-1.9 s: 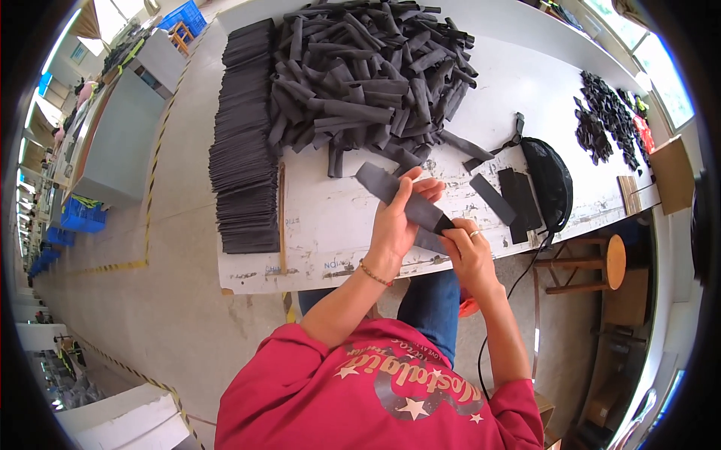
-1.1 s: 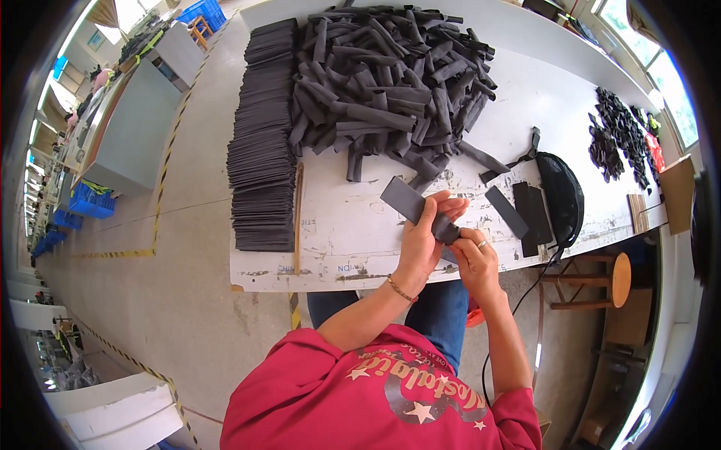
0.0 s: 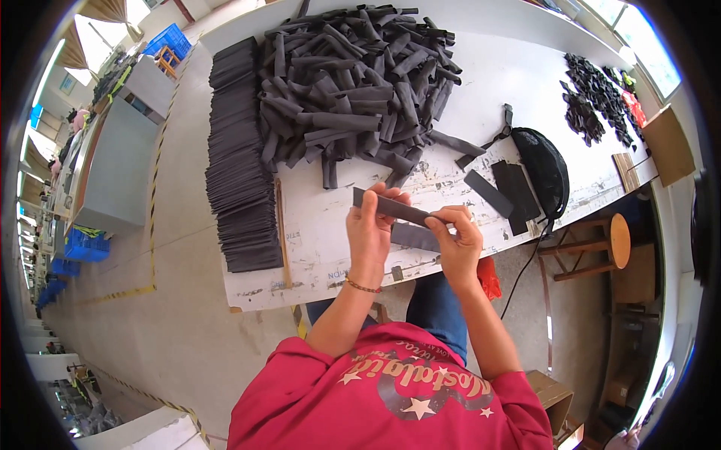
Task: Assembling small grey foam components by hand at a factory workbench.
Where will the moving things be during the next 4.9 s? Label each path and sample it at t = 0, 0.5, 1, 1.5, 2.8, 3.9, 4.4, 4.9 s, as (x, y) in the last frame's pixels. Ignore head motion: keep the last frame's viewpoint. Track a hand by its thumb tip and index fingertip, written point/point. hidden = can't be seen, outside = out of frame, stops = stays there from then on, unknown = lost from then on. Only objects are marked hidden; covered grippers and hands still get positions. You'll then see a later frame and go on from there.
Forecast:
grey fabric sleeve: (399, 210) (403, 219) (417, 233) (428, 236) (431, 246) stops
grey fabric sleeve: (392, 160) (392, 160) (392, 160) (392, 160) (379, 192) (395, 202) (402, 203) (378, 203)
flat black foam strip: (488, 193) (488, 193) (488, 193) (488, 193) (466, 202) (460, 233) (467, 230) (429, 227)
left hand: (370, 194)/(384, 186) (369, 196)/(379, 192) (384, 210)/(393, 207) (364, 171)/(365, 176) (373, 192)/(374, 191) (394, 187)/(399, 191) (397, 191)/(404, 191) (417, 202)/(431, 198)
right hand: (429, 219)/(434, 216) (437, 224)/(441, 222) (447, 235)/(447, 240) (453, 240)/(459, 237) (463, 213)/(471, 203) (449, 235)/(445, 224) (458, 236)/(451, 217) (431, 243)/(441, 222)

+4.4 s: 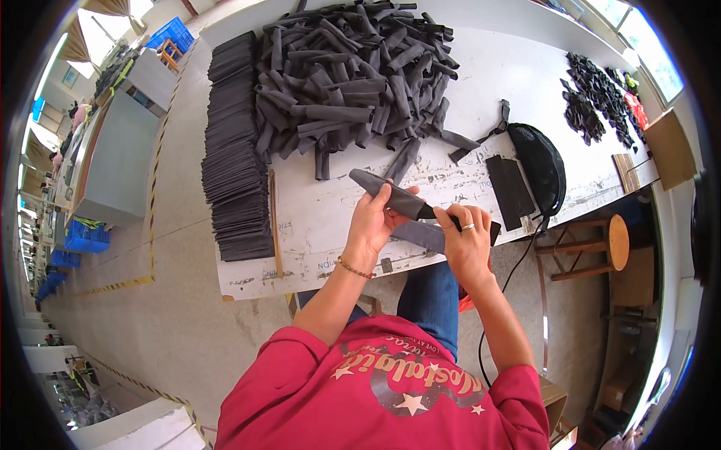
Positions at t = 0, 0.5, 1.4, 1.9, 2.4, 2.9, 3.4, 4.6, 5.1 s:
grey fabric sleeve: (388, 193) (360, 192) (375, 200) (377, 203) (383, 196) (394, 208) (411, 228) (425, 240) (425, 240)
grey fabric sleeve: (402, 161) (402, 161) (402, 161) (402, 161) (402, 161) (402, 161) (402, 161) (405, 153) (398, 183)
flat black foam strip: (455, 222) (415, 218) hidden hidden hidden hidden hidden hidden hidden
flat black foam strip: hidden hidden hidden hidden hidden hidden hidden (497, 186) (479, 232)
left hand: (386, 182)/(394, 183) (404, 193)/(419, 189) (390, 185)/(407, 179) (396, 189)/(414, 182) (387, 184)/(407, 174) (358, 182)/(367, 179) (381, 196)/(387, 201) (389, 160)/(383, 161) (389, 187)/(393, 181)
right hand: (446, 228)/(439, 208) (419, 235)/(428, 213) (426, 231)/(428, 222) (424, 226)/(427, 219) (426, 206)/(429, 208) (433, 214)/(437, 212) (440, 228)/(441, 232) (492, 202)/(501, 196) (481, 247)/(486, 231)

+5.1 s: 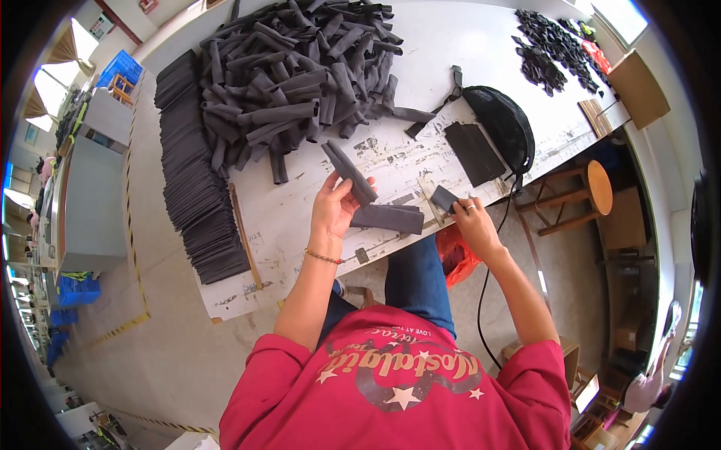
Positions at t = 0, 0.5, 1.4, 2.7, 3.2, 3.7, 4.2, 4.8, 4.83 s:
grey fabric sleeve: (349, 172) (348, 183) (360, 184) (347, 190) (345, 191) (341, 194) (359, 206) (390, 217) (384, 219)
flat black foam strip: (452, 204) (442, 199) (421, 203) hidden hidden hidden hidden hidden hidden
left hand: (348, 176)/(352, 170) (353, 180)/(355, 176) (379, 188)/(372, 177) (360, 174)/(379, 166) (361, 177)/(379, 168) (341, 174)/(361, 161) (318, 184)/(328, 179) (301, 154)/(304, 154) (293, 144)/(297, 148)
right hand: (457, 219)/(459, 202) (442, 211)/(454, 203) (405, 215)/(409, 190) (401, 215)/(405, 210) (399, 213)/(402, 207) (390, 198)/(394, 203) (396, 205)/(397, 202) (427, 211)/(436, 202) (434, 206)/(442, 196)

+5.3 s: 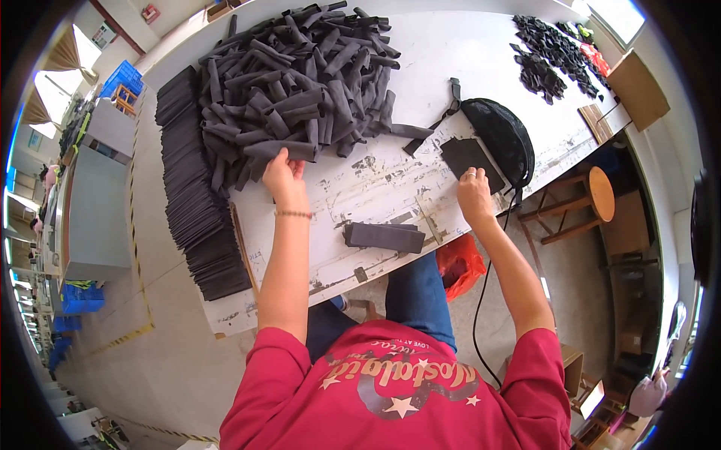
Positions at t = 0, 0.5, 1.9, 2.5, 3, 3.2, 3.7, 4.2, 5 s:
grey fabric sleeve: (279, 151) (314, 201) (342, 208) (319, 209) (299, 208) (314, 214) (326, 219) stops
flat black foam strip: (462, 164) (453, 210) (416, 225) (380, 226) (362, 222) (366, 227) (376, 228) hidden hidden
left hand: (286, 149)/(285, 150) (312, 196)/(318, 199) (353, 204)/(351, 198) (348, 199)/(364, 195) (335, 195)/(348, 189) (342, 200)/(358, 193) (347, 201)/(363, 192) (339, 199)/(354, 187) (340, 201)/(353, 188)
right hand: (467, 187)/(470, 178) (450, 234)/(454, 214) (397, 231)/(393, 212) (392, 244)/(394, 223) (378, 239)/(376, 225) (371, 237)/(370, 222) (386, 242)/(386, 227) (383, 235)/(386, 229) (377, 234)/(380, 228)

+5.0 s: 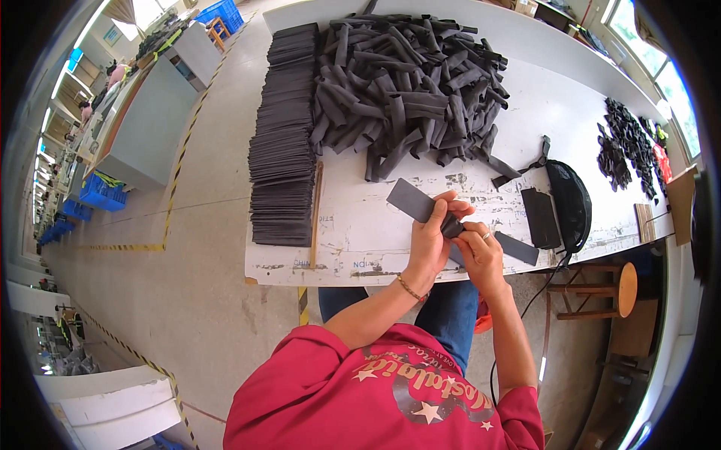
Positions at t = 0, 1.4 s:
left hand: (440, 200)/(453, 194) (397, 189)/(405, 185)

